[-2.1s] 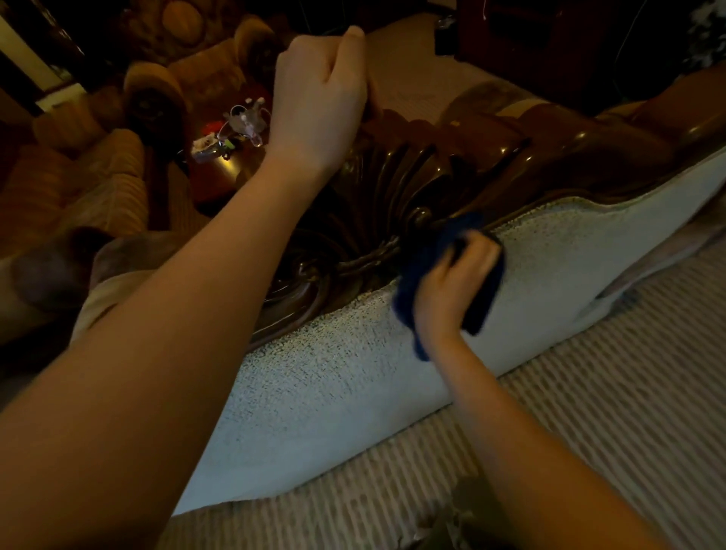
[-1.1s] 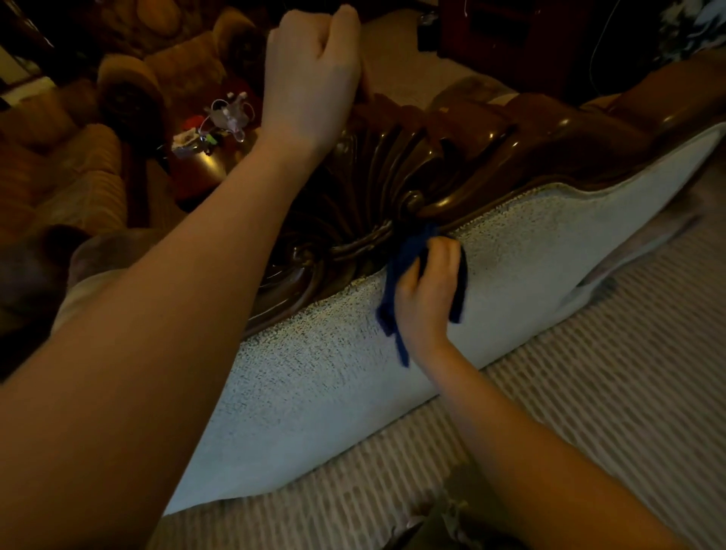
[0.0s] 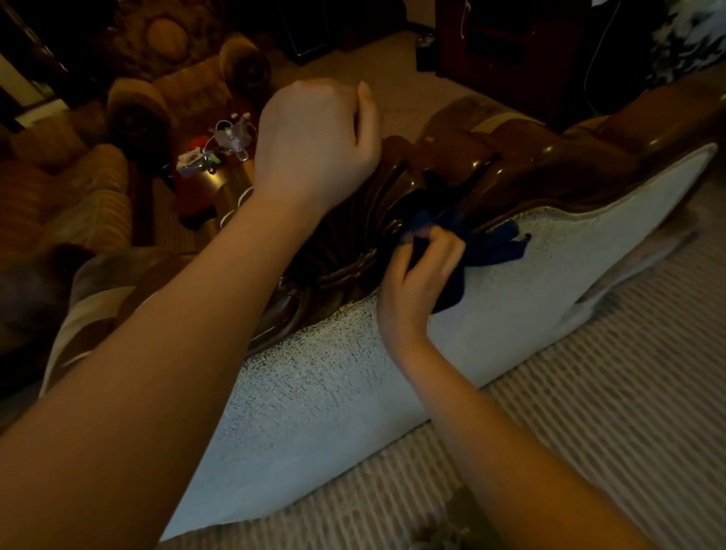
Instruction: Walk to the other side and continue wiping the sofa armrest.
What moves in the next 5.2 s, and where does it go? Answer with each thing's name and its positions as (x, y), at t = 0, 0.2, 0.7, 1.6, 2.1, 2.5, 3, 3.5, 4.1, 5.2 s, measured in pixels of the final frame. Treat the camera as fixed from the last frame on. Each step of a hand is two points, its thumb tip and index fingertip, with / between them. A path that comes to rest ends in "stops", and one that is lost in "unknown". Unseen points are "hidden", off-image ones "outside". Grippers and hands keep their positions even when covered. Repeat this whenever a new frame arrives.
dark blue cleaning cloth: (454, 252) (452, 240) (487, 213) (341, 179) (289, 150) (274, 182) (278, 210) (251, 220) (163, 263) (122, 305)
left hand: (363, 78)/(357, 133) (366, 81)/(356, 133) (345, 73)/(347, 130) (154, 207)/(173, 218) (146, 246)/(171, 254) (110, 256)/(137, 240) (110, 256)/(145, 247) (104, 228)/(140, 223) (140, 244)/(161, 256) (96, 238)/(108, 237)
right hand: (413, 240)/(413, 235) (465, 212)/(469, 203) (480, 170)/(477, 165) (235, 170)/(229, 176) (203, 184)/(233, 177) (213, 211)/(233, 181) (202, 183)/(231, 172) (169, 230)/(200, 245) (173, 279)/(176, 262) (107, 355)/(133, 326)

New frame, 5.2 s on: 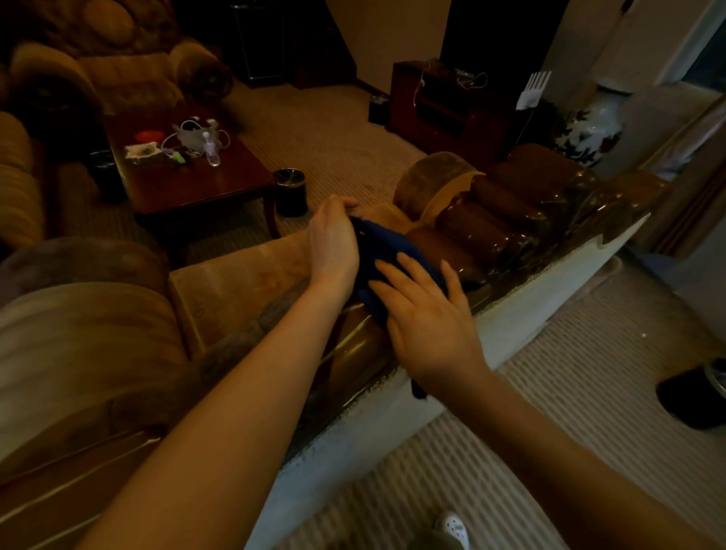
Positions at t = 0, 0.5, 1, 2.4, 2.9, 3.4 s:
dark blue cleaning cloth: (392, 263) (423, 244) (501, 245) (589, 241) (618, 231) (628, 226)
left hand: (335, 203)/(361, 203) (361, 195)/(385, 201) (494, 225)/(486, 222) (565, 182)/(574, 156) (551, 172)/(564, 157) (544, 173)/(560, 156)
right hand: (391, 307)/(375, 288) (444, 256)/(426, 247) (560, 203)/(546, 181) (557, 232)/(574, 232) (597, 194)/(590, 204) (613, 205)/(615, 218)

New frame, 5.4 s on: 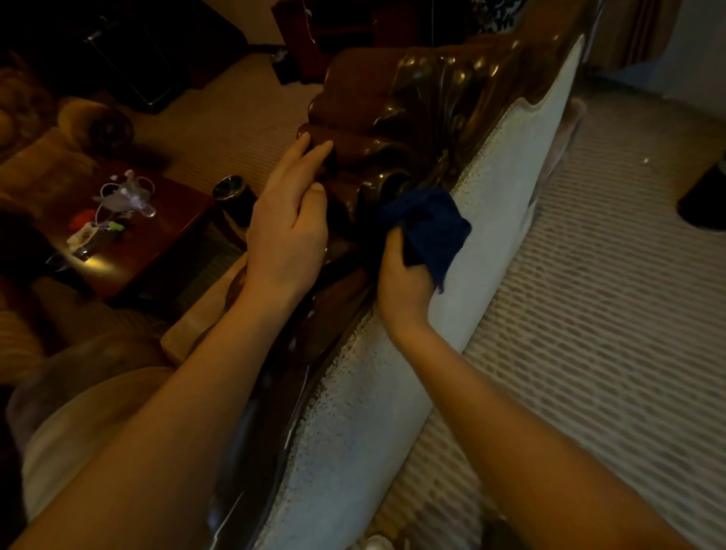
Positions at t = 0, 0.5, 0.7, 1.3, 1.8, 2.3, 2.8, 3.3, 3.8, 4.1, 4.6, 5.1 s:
dark blue cleaning cloth: (427, 230) (399, 289) (410, 261) (506, 129) (443, 221) (444, 203) (349, 344) (125, 388) (265, 301) (185, 431) (197, 425) (189, 410)
left hand: (315, 182)/(327, 139) (313, 183)/(327, 143) (310, 186)/(327, 145) (349, 182)/(325, 127) (344, 185)/(326, 127) (331, 176)/(325, 130) (369, 377)/(358, 263) (119, 356)/(113, 352) (250, 304)/(254, 249) (185, 473)/(182, 447) (199, 475)/(211, 434) (166, 405)/(188, 331)
right hand: (399, 225)/(413, 209) (369, 257)/(380, 255) (371, 243)/(372, 239) (482, 124)/(474, 132) (417, 210)/(410, 202) (403, 191)/(397, 193) (308, 213)/(287, 240) (191, 268)/(223, 284) (212, 229)/(249, 268) (227, 238)/(252, 273) (226, 252)/(256, 278) (121, 400)/(223, 311)

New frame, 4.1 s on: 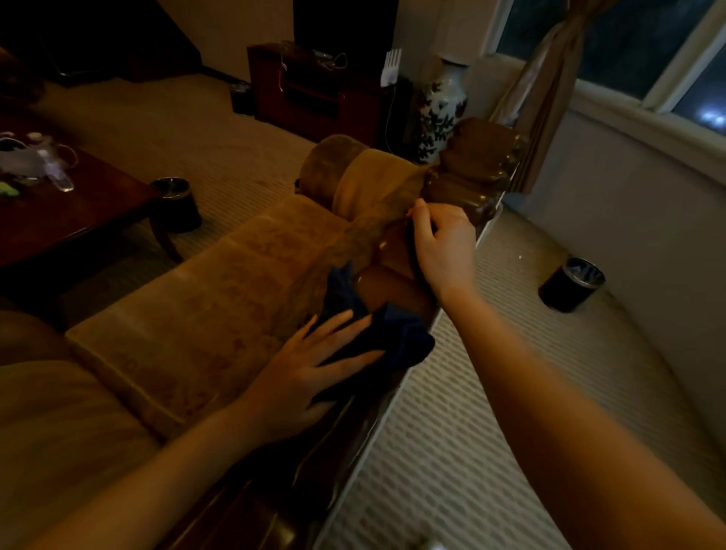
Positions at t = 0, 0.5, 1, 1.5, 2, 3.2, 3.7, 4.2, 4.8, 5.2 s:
dark blue cleaning cloth: (369, 335) (382, 330) (429, 297) (424, 344) (420, 369) (326, 364) (279, 456) (287, 447) (313, 425) (296, 470)
left hand: (344, 379)/(386, 339) (366, 377)/(407, 331) (427, 287)/(436, 244) (418, 299)/(425, 272) (410, 291)/(412, 271) (271, 310)/(289, 313) (220, 341)/(241, 351) (135, 410)/(160, 417) (164, 453)/(188, 455) (209, 463)/(210, 478)
right hand: (421, 200)/(411, 232) (421, 208)/(414, 236) (436, 266)/(458, 237) (438, 358)/(445, 339) (427, 365)/(432, 348) (336, 381)/(324, 352) (279, 454)/(276, 425) (213, 421)/(234, 397) (314, 423)/(318, 411) (310, 474)/(302, 455)

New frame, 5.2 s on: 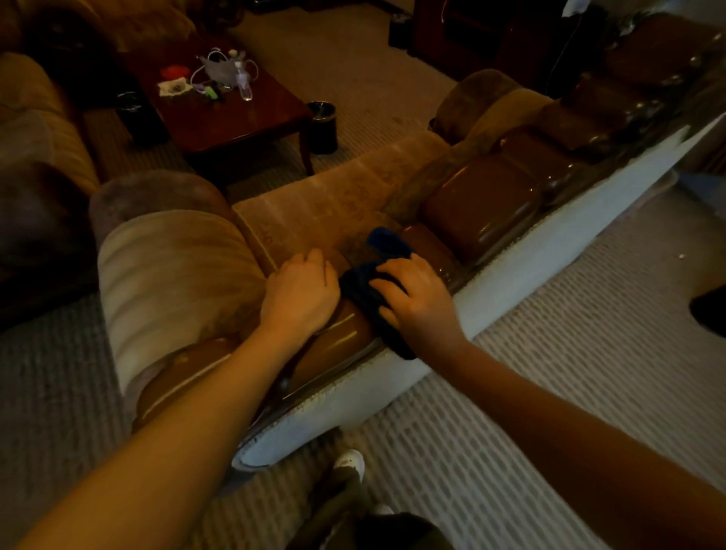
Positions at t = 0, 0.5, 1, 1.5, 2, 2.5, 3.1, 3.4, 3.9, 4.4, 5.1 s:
dark blue cleaning cloth: (380, 289) (393, 304) (389, 286) (394, 297) (440, 321) (448, 296) (453, 310) (370, 314) (288, 323) (268, 337) (309, 329)
left hand: (326, 258)/(323, 271) (339, 259)/(332, 264) (340, 261)/(336, 275) (340, 258)/(337, 281) (344, 257)/(344, 273) (347, 260)/(345, 274) (348, 260)/(348, 267) (299, 237)/(314, 239) (176, 264)/(189, 258) (164, 273)/(178, 272) (230, 277)/(238, 289)
right hand: (390, 295)/(387, 282) (405, 301)/(401, 289) (384, 293)/(381, 276) (393, 300)/(413, 284) (459, 301)/(463, 298) (467, 270)/(475, 267) (471, 279)/(465, 279) (370, 278)/(368, 277) (211, 303)/(245, 314) (182, 313)/(226, 323) (261, 285)/(275, 274)

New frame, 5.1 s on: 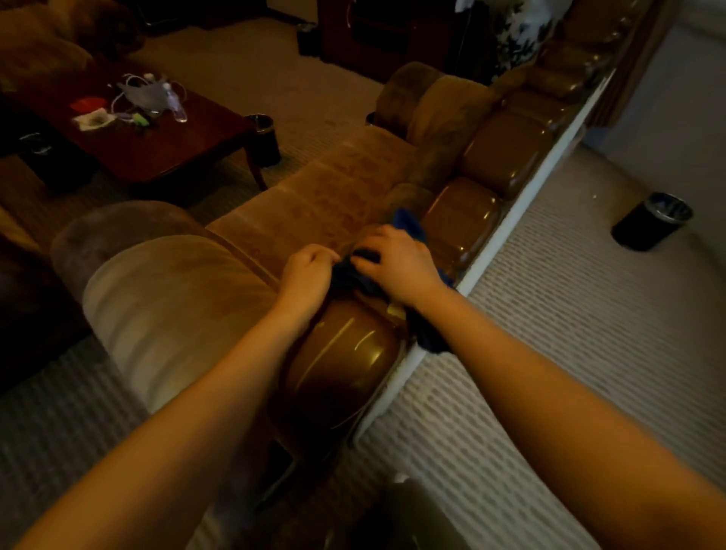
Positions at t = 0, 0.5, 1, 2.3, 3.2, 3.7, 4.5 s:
dark blue cleaning cloth: (403, 284) (413, 286) (425, 302) (374, 325) (455, 193) (521, 134) (484, 147)
left hand: (329, 251)/(344, 258) (336, 236)/(356, 243) (382, 244)/(391, 254) (335, 200)/(353, 210) (452, 128)/(466, 114) (461, 142)/(475, 122) (486, 124)/(497, 118)
right hand: (354, 254)/(355, 246) (374, 242)/(364, 232) (432, 273)/(430, 254) (345, 266)/(359, 237) (442, 170)/(455, 132) (484, 101)/(500, 82) (534, 101)/(551, 114)

